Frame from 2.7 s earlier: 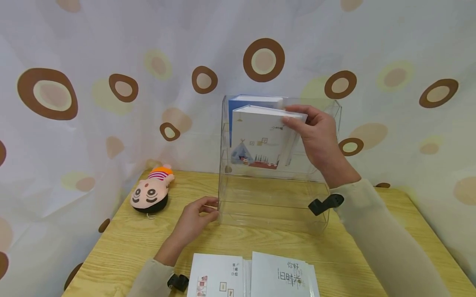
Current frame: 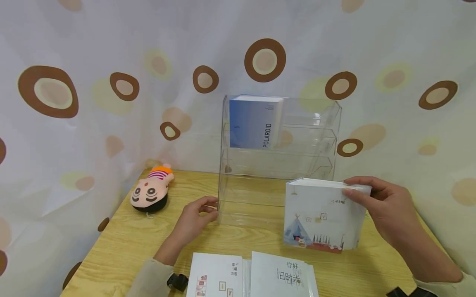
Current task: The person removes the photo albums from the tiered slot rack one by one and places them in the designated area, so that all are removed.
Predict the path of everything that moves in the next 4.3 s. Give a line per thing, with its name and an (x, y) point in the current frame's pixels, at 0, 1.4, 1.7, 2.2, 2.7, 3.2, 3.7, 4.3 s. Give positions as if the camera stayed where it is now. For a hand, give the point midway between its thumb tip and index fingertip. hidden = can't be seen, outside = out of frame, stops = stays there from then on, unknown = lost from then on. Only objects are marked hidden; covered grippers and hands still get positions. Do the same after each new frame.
white photo album with tent illustration: (325, 215) (360, 270) (360, 273) (356, 276) (353, 278) (348, 281) stops
right hand: (344, 187) (373, 238) (371, 242) (364, 243) (360, 250) (357, 259) (355, 263) (356, 265)

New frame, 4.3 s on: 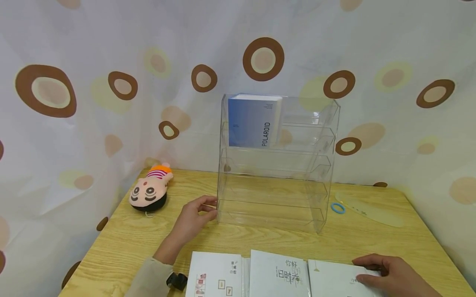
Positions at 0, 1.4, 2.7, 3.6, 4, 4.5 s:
right hand: (355, 263) (356, 261) (339, 212) (300, 146) (293, 124) (283, 108)

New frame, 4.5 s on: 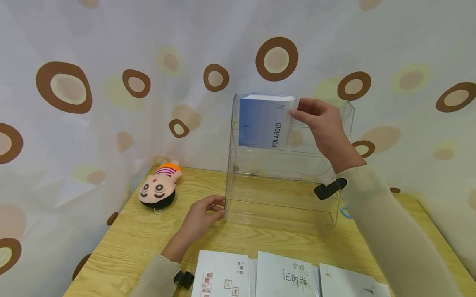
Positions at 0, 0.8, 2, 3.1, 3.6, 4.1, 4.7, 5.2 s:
blue Polaroid photo album: (266, 122) (266, 122) (266, 121) (271, 114) (276, 113) (280, 122) (280, 136) (290, 153)
right hand: (295, 108) (285, 102) (282, 101) (288, 92) (292, 92) (297, 99) (298, 114) (308, 130)

